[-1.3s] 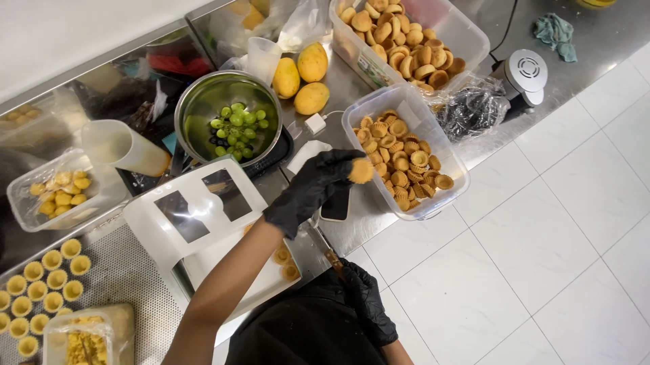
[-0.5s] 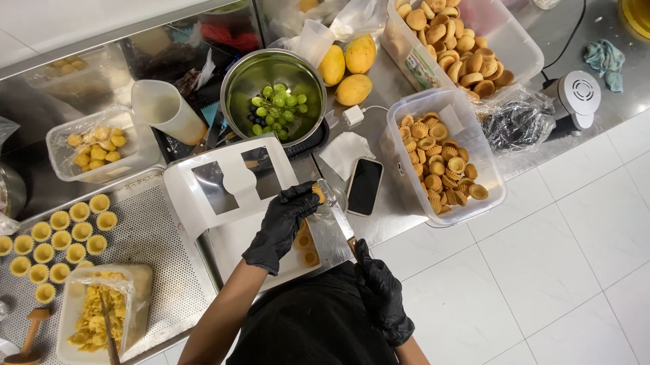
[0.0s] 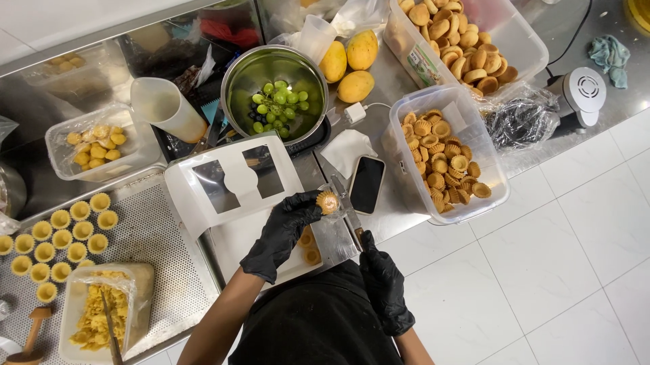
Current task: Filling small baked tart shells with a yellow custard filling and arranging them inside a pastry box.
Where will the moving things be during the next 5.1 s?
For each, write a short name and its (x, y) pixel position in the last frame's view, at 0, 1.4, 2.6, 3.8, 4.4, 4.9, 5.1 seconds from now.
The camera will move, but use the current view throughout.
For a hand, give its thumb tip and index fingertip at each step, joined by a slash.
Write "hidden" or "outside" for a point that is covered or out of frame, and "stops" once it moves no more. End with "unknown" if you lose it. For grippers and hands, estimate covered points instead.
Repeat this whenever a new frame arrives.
wooden-handled metal spatula: (351, 218) (353, 231) (353, 244) (354, 232) (359, 231) (346, 239) (340, 240)
small baked tart shell: hidden hidden hidden (326, 217) (314, 202) (311, 202) (305, 206)
left hand: (315, 212)/(316, 197) (328, 242)/(334, 226) (424, 128)/(425, 125) (314, 204)/(324, 201) (303, 208)/(312, 204) (300, 212)/(307, 208) (295, 218)/(303, 214)
right hand: (364, 262)/(365, 257) (368, 258)/(365, 245) (367, 270)/(364, 257) (378, 261)/(369, 250) (391, 263)/(374, 254) (380, 274)/(371, 262) (371, 280)/(368, 263)

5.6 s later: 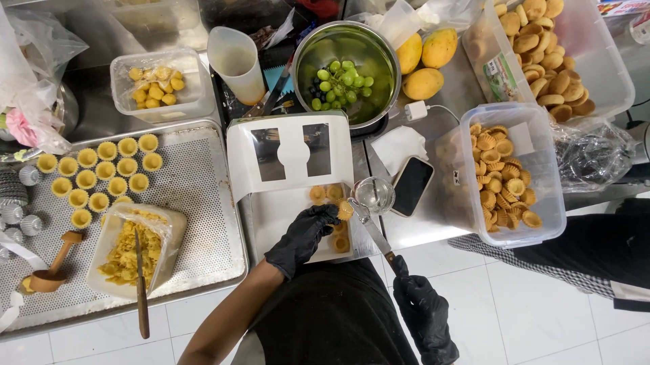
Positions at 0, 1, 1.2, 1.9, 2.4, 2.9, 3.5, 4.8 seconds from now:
wooden-handled metal spatula: (380, 240) (391, 226) (388, 227) (391, 234) (389, 244) (419, 224) (401, 223) (403, 216)
small baked tart shell: (344, 210) (326, 241) (326, 241) stops
small baked tart shell: hidden hidden hidden hidden hidden (391, 152) (379, 176) (306, 192)
left hand: (329, 214)/(336, 211) (318, 249)/(325, 243) (320, 248)/(325, 241) (489, 181)/(492, 173) (498, 156)/(492, 153) (381, 143)/(389, 142) (368, 179)/(373, 178) (297, 214)/(308, 195)
right hand: (397, 288)/(400, 281) (405, 272)/(405, 261) (402, 271)/(403, 257) (403, 271)/(401, 256) (403, 275)/(397, 260) (437, 263)/(423, 250) (405, 272)/(411, 261) (410, 259)/(417, 239)

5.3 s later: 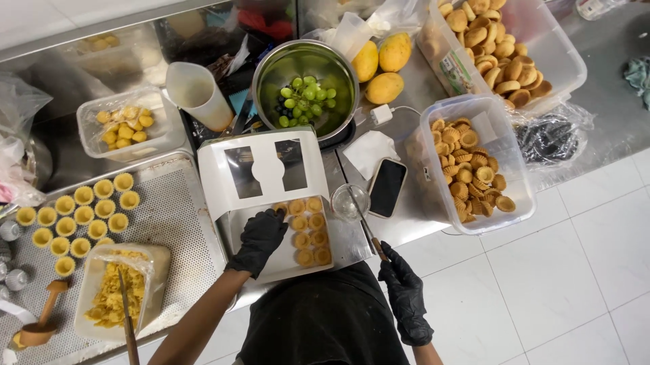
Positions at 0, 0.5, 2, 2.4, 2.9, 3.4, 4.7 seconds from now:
wooden-handled metal spatula: (369, 230) (352, 235) (381, 224) (379, 227) (376, 228) (376, 225) (377, 218)
small baked tart shell: hidden hidden (342, 188) (352, 196) (355, 202) (352, 201) (282, 222)
left hand: (283, 224)/(282, 210) (445, 148)/(451, 128) (333, 190)/(339, 191) (342, 198)/(349, 199) (343, 200)/(348, 205) (340, 201)/(344, 205) (287, 244)/(291, 228)
right hand: (383, 266)/(384, 249) (376, 269)/(371, 257) (408, 263)/(393, 252) (405, 263)/(393, 253) (397, 268)/(394, 251) (390, 266)/(393, 247) (385, 265)/(391, 241)

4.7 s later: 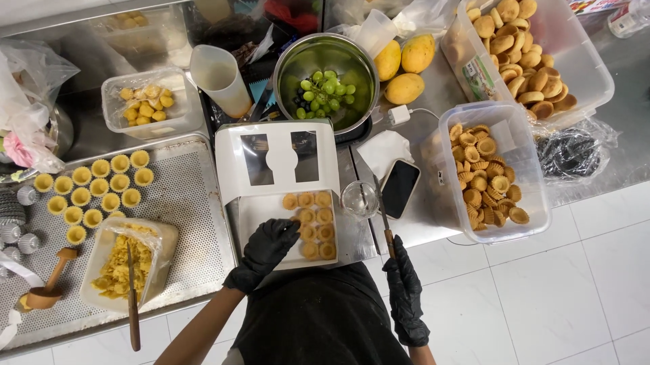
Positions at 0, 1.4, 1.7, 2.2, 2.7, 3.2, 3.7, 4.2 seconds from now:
wooden-handled metal spatula: (385, 220) (381, 247) (384, 241) (387, 228) (378, 223) (390, 217) (381, 215) (379, 216)
small baked tart shell: hidden hidden (509, 153) (357, 185) (355, 194) (368, 209) (289, 233) (291, 232)
left hand: (293, 239)/(299, 223) (459, 148)/(459, 146) (496, 159)/(492, 155) (346, 190)/(349, 188) (345, 198)/(350, 198) (354, 213)/(358, 215) (278, 251)/(290, 239) (290, 246)/(294, 232)
right hand: (390, 267)/(398, 244) (400, 283)/(389, 271) (409, 283)/(394, 272) (399, 277)/(402, 251) (392, 279)/(395, 260) (396, 268)/(404, 242) (388, 257)/(394, 237) (386, 256)/(390, 236)

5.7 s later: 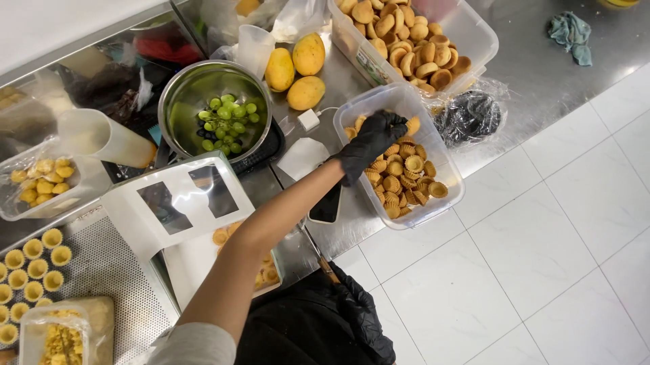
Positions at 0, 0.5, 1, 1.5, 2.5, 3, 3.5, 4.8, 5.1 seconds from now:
wooden-handled metal spatula: (316, 250) (311, 228) (294, 235) (295, 234) (293, 232) (300, 234) (301, 263) (265, 264) (243, 262)
small baked tart shell: (411, 126) (282, 197) (276, 209) (282, 213) (242, 291) hidden hidden (234, 294) (234, 294)
small baked tart shell: hidden hidden hidden hidden hidden hidden hidden (198, 239) (175, 264)
left hand: (399, 132)/(399, 129) (265, 206)/(272, 201) (261, 219)/(268, 211) (265, 223)/(271, 218) (232, 301)/(237, 295) (263, 288)/(258, 277) (384, 159)/(385, 152) (190, 253)/(200, 245) (169, 276)/(181, 265)
right hand: (341, 293)/(337, 272) (333, 279)/(331, 253) (325, 291)/(315, 265) (327, 289)/(314, 261) (320, 283)/(310, 250) (331, 277)/(322, 258) (324, 304)/(322, 275) (293, 302)/(287, 273) (282, 300)/(279, 285)

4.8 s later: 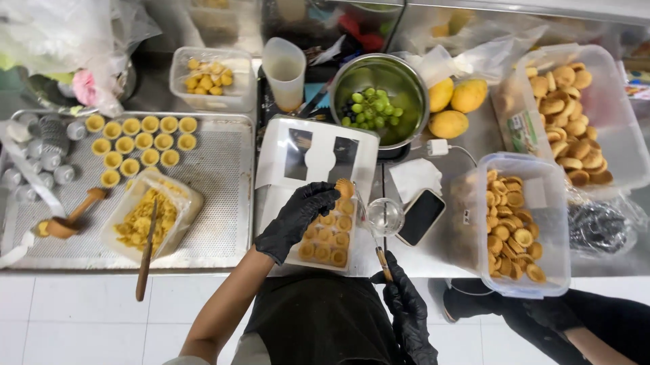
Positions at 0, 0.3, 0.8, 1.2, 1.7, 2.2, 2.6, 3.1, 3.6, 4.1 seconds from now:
wooden-handled metal spatula: (375, 240) (344, 228) (343, 228) (384, 215) (378, 221) (373, 221) (398, 247) (409, 270) (424, 252) (412, 239)
small baked tart shell: (344, 189) (312, 198) (305, 209) (297, 207) (305, 198) (301, 198) (304, 197) stops
small baked tart shell: hidden hidden hidden hidden hidden hidden hidden hidden (513, 185) (392, 184)
left hand: (335, 196)/(338, 194) (304, 204)/(311, 201) (293, 217)/(300, 206) (294, 221)/(295, 213) (299, 210)/(299, 205) (299, 208)/(296, 206) (410, 206)/(427, 180) (517, 218)/(510, 216) (504, 179)/(512, 176) (378, 188)/(387, 189)
right hand: (386, 286)/(389, 259) (363, 279)/(365, 265) (369, 270)/(365, 261) (394, 270)/(394, 257) (385, 272)/(390, 254) (380, 270)/(385, 249) (403, 275)/(406, 255) (421, 299)/(412, 283) (436, 300)/(424, 282) (431, 284)/(422, 271)

